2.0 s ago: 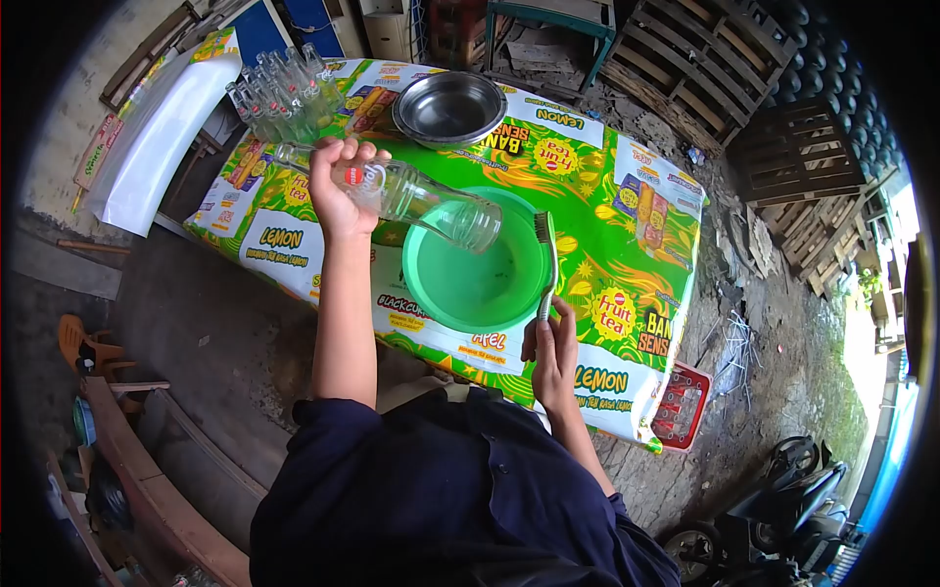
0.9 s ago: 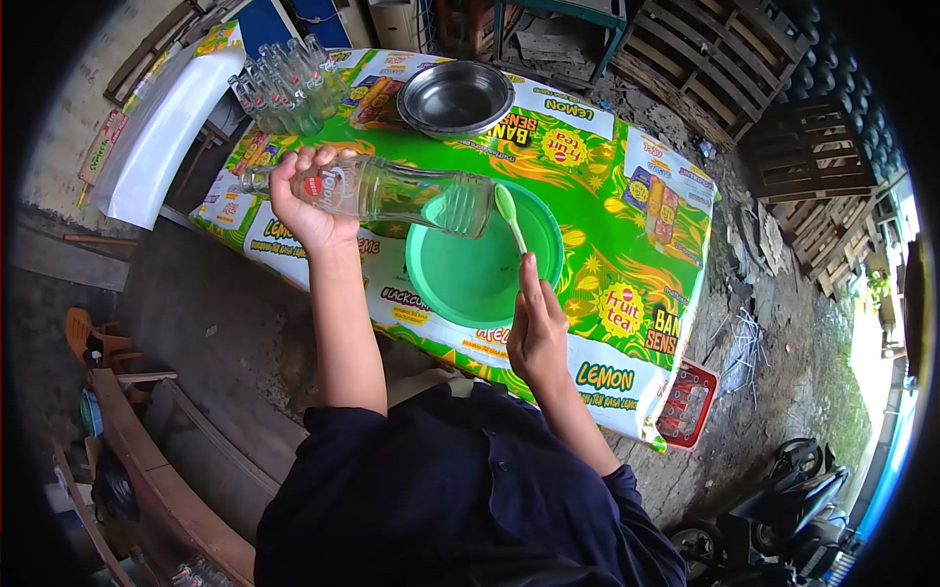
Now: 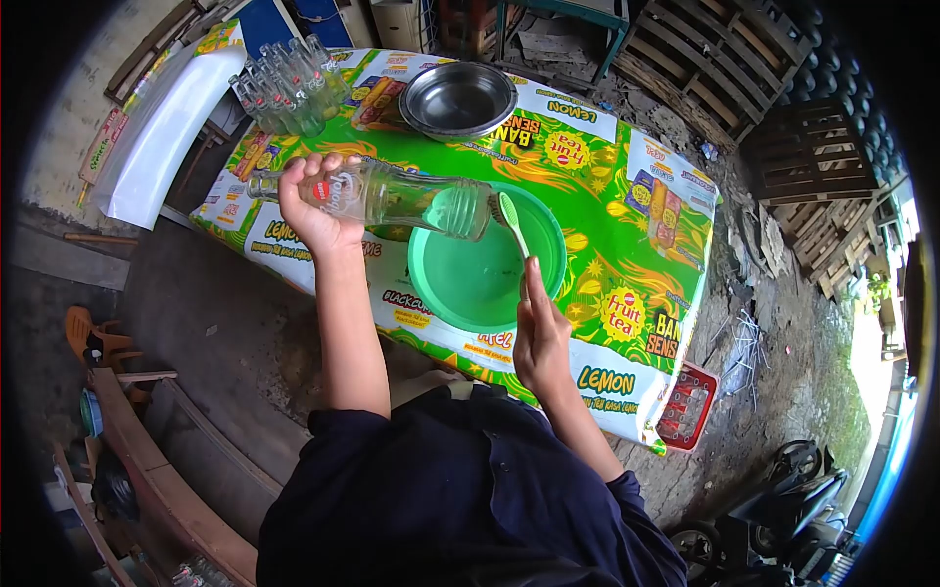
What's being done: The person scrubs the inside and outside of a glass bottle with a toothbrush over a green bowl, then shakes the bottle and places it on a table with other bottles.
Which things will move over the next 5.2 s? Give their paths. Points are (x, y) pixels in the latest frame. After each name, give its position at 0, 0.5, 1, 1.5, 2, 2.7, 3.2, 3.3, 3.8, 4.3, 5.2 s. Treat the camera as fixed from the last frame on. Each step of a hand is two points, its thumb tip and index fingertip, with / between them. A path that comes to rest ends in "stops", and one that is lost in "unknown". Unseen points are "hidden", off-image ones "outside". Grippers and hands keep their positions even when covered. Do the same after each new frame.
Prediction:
clear glass bottle with red logo: (379, 194) (382, 192) (370, 223) (237, 316) (176, 363) (203, 387) (203, 388) (200, 386) (201, 374) (192, 369) (171, 361)
green and white toothbrush: (524, 251) (523, 256) (488, 278) (353, 284) (281, 333) (285, 324) (290, 311) (290, 311) (290, 305) stops
left hand: (295, 166)/(301, 173) (285, 169)/(295, 178) (283, 222)/(296, 226) (186, 324)/(188, 327) (153, 364)/(152, 366) (196, 368)/(192, 369) (195, 372)/(189, 374) (178, 377)/(175, 381) (196, 359)/(191, 361) (170, 359)/(167, 360) (142, 355)/(141, 358)
right hand: (529, 303)/(535, 256) (504, 310)/(530, 261) (475, 328)/(488, 280) (356, 329)/(364, 281) (284, 355)/(289, 321) (297, 361)/(295, 320) (304, 352)/(302, 311) (303, 352)/(302, 311) (303, 347)/(302, 304) stops

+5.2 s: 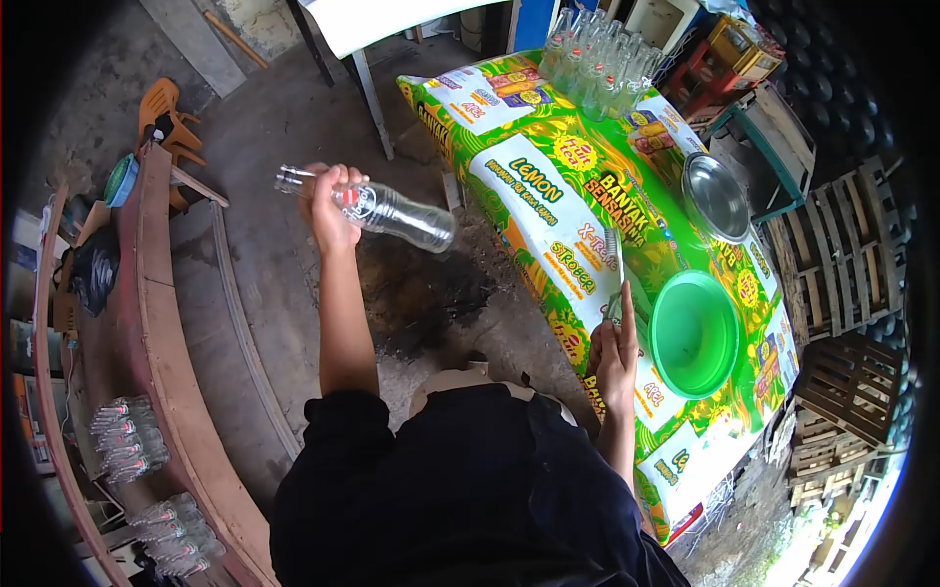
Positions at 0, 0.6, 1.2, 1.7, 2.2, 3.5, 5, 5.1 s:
clear glass bottle with red logo: (374, 208) (430, 184) (380, 152) (367, 135) (386, 136) (545, 37) stops
green and white toothbrush: (620, 279) (656, 288) (637, 294) (631, 281) (695, 308) (690, 208) (689, 213) (690, 216)
left hand: (332, 168)/(325, 170) (350, 150)/(358, 158) (374, 163)/(383, 162) (370, 143)/(369, 138) (370, 154)/(374, 156) (542, 28)/(525, 23) (542, 37)/(505, 23) (531, 16)/(494, 10)
right hand: (606, 326)/(627, 286) (636, 334)/(660, 297) (616, 345)/(642, 306) (612, 335)/(638, 291) (674, 347)/(696, 315) (676, 224)/(681, 215) (672, 226)/(681, 219) (673, 231)/(682, 223)

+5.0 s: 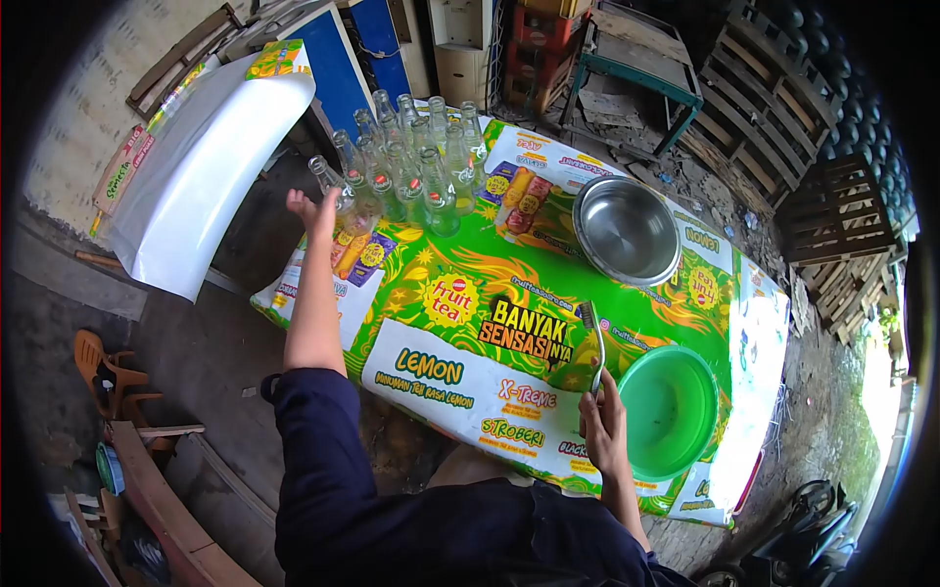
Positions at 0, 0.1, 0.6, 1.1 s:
green and white toothbrush: (601, 355) (604, 362) (718, 460) (679, 478)
left hand: (335, 185)/(293, 190) (307, 172)/(271, 190) (484, 371)/(448, 328) (568, 509)/(557, 494)
right hand: (585, 397)/(595, 365) (588, 405)/(598, 372) (690, 489)/(705, 474) (674, 503)/(685, 489)

